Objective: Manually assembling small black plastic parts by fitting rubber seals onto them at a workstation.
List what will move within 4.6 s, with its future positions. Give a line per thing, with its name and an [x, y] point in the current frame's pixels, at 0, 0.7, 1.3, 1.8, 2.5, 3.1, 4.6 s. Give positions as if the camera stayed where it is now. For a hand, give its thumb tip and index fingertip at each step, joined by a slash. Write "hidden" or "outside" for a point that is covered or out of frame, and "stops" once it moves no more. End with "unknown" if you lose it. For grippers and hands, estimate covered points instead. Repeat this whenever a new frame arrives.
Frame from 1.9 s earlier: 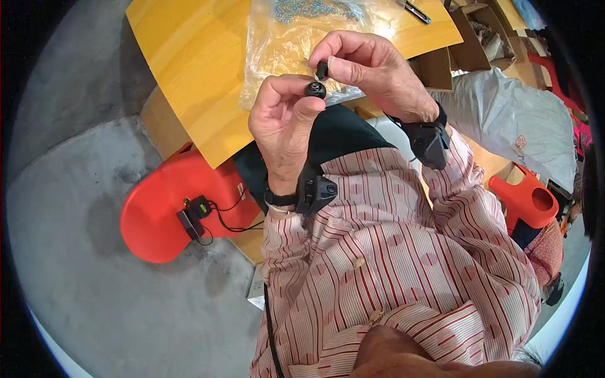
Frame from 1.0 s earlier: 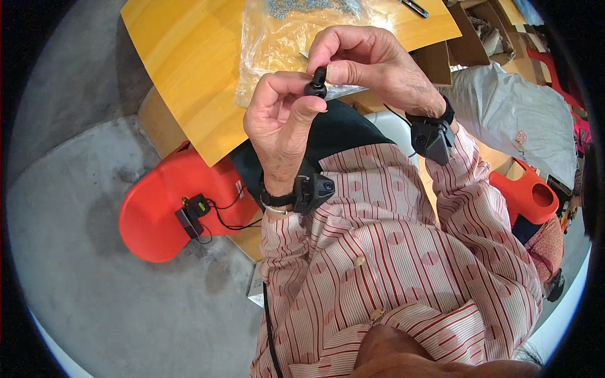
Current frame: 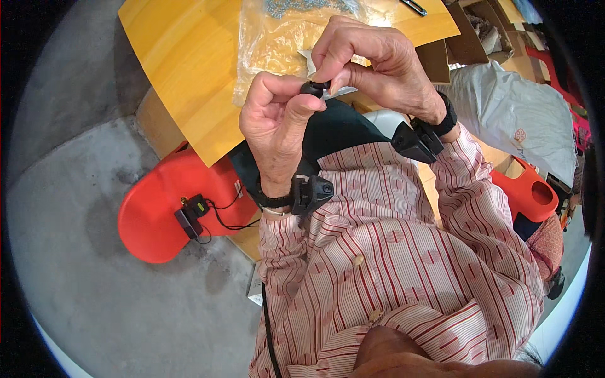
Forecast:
round black plastic housing: [311, 90] [319, 99] [330, 105] [330, 104] [332, 109] [333, 110] [334, 114]
small black plastic insert: [324, 85] [332, 102] [337, 110] [337, 112] [337, 110] [340, 107] [344, 113]
left hand: [317, 96]/[297, 92] [334, 104]/[313, 92] [333, 114]/[324, 102] [334, 110]/[328, 106] [328, 107]/[327, 101] [335, 110]/[336, 99] [336, 113]/[335, 107]
right hand: [326, 80]/[325, 75] [337, 110]/[339, 99] [339, 120]/[333, 94] [340, 126]/[326, 92] [336, 113]/[324, 98] [342, 100]/[328, 110] [362, 97]/[338, 122]

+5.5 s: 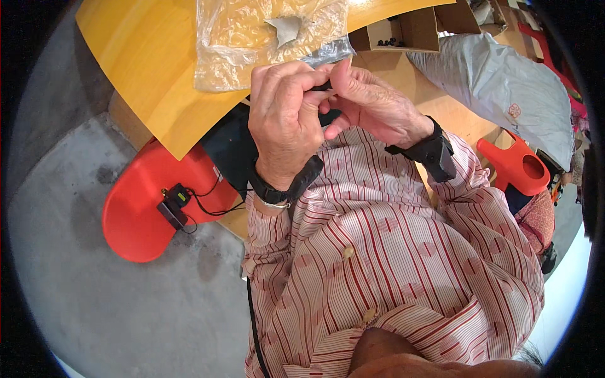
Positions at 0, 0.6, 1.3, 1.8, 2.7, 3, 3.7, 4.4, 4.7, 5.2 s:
round black plastic housing: [319, 87] [316, 87] [322, 95] [318, 94] [308, 92] [311, 83] [308, 83] [303, 87] [302, 78] [312, 89]
left hand: [320, 86]/[321, 74] [315, 93]/[314, 75] [314, 97]/[308, 85] [309, 102]/[296, 89] [312, 95]/[294, 68] [308, 94]/[286, 61] [307, 92]/[283, 64] [305, 94]/[288, 71] [304, 86]/[288, 65] [310, 102]/[303, 76]
right hand: [340, 64]/[311, 94] [339, 69]/[301, 88] [308, 113]/[312, 93] [306, 116]/[309, 100] [312, 85]/[303, 100] [326, 65]/[298, 86] [324, 65]/[290, 81] [312, 78]/[303, 91] [313, 68]/[302, 77] [313, 91]/[307, 91]

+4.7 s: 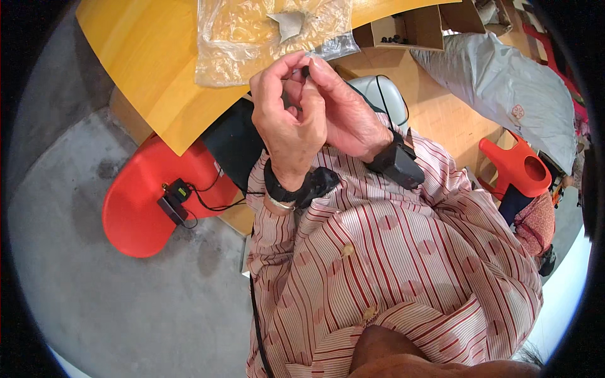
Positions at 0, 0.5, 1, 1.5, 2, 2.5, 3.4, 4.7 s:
round black plastic housing: [305, 72] [315, 83] [320, 98] [309, 84] [299, 73] [308, 108] hidden [282, 37]
left hand: [307, 80]/[291, 59] [313, 97]/[306, 70] [317, 116]/[311, 81] [312, 87]/[303, 67] [304, 89]/[285, 53] [319, 157]/[303, 80] [302, 121]/[300, 91] [282, 45]/[281, 34]
right hand: [317, 62]/[305, 72] [316, 86]/[310, 85] [303, 121]/[309, 97] [316, 63]/[310, 75] [313, 57]/[298, 77] [282, 136]/[304, 111] [298, 106]/[293, 107] [310, 7]/[320, 35]

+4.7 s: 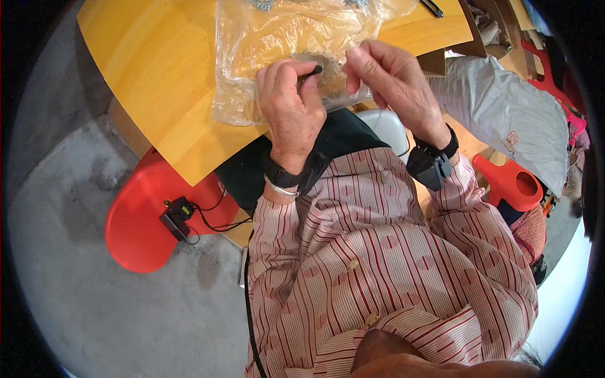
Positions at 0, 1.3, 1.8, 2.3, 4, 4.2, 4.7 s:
round black plastic housing: [310, 72] hidden hidden hidden hidden hidden [368, 77]
small black plastic insert: [318, 69] hidden hidden hidden hidden hidden [374, 82]
left hand: [309, 79]/[311, 70] [331, 94]/[296, 64] [332, 94]/[298, 64] [335, 97]/[307, 72] [338, 86]/[326, 63] [342, 88]/[325, 66] [338, 79]/[335, 72]
right hand: [352, 53]/[352, 78] [240, 76]/[243, 61] [241, 75]/[249, 61] [245, 70]/[249, 59] [268, 40]/[271, 36] [269, 45]/[271, 40] outside

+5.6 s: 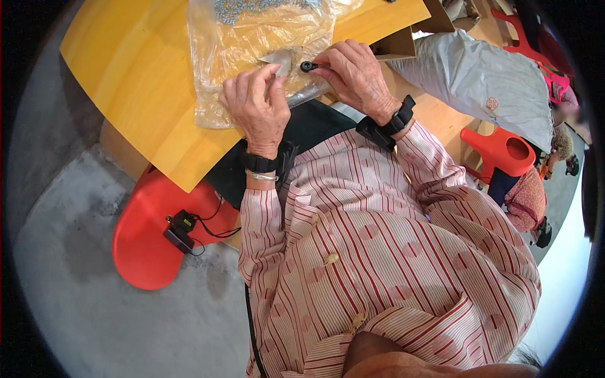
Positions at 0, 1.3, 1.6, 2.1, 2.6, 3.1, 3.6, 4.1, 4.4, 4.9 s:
round black plastic housing: [306, 66] [300, 94] [298, 93] [298, 91] [283, 74] [271, 77] hidden hidden hidden hidden
small black plastic insert: [314, 66] [305, 84] [304, 85] [304, 86] hidden hidden hidden hidden hidden hidden
left hand: [279, 78]/[276, 70] [309, 98]/[292, 88] [307, 98]/[293, 89] [304, 98]/[292, 89] [282, 82]/[277, 72] [274, 84]/[267, 73] [298, 88]/[261, 65] [296, 93]/[272, 75] [293, 93]/[269, 78] [303, 95]/[274, 72]
right hand: [318, 75]/[321, 61] [309, 82]/[304, 81] [309, 84]/[304, 81] [306, 85]/[307, 77] [293, 77]/[296, 65] [248, 58]/[249, 44] [213, 92]/[214, 72] [214, 87]/[218, 78] [216, 94]/[222, 83] [228, 90]/[231, 80]

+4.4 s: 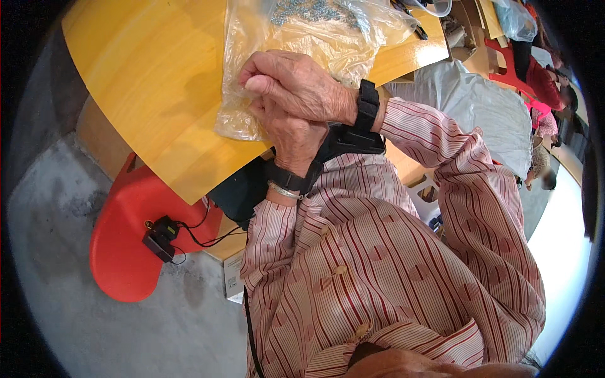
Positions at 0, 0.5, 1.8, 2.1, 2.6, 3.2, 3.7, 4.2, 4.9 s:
left hand: [315, 103]/[295, 83] [325, 108]/[305, 78] [322, 104]/[315, 85] [329, 106]/[315, 83] [334, 102]/[320, 83] [330, 102]/[317, 80] [313, 89]/[303, 74] [296, 90]/[285, 86] [310, 133]/[304, 132]
right hand: [247, 90]/[248, 78] [263, 88]/[260, 77] [273, 66]/[269, 66] [276, 65]/[272, 63] [276, 77]/[273, 67] [274, 79]/[266, 64] [292, 77]/[291, 65] [318, 110]/[329, 85] [305, 149]/[318, 119]

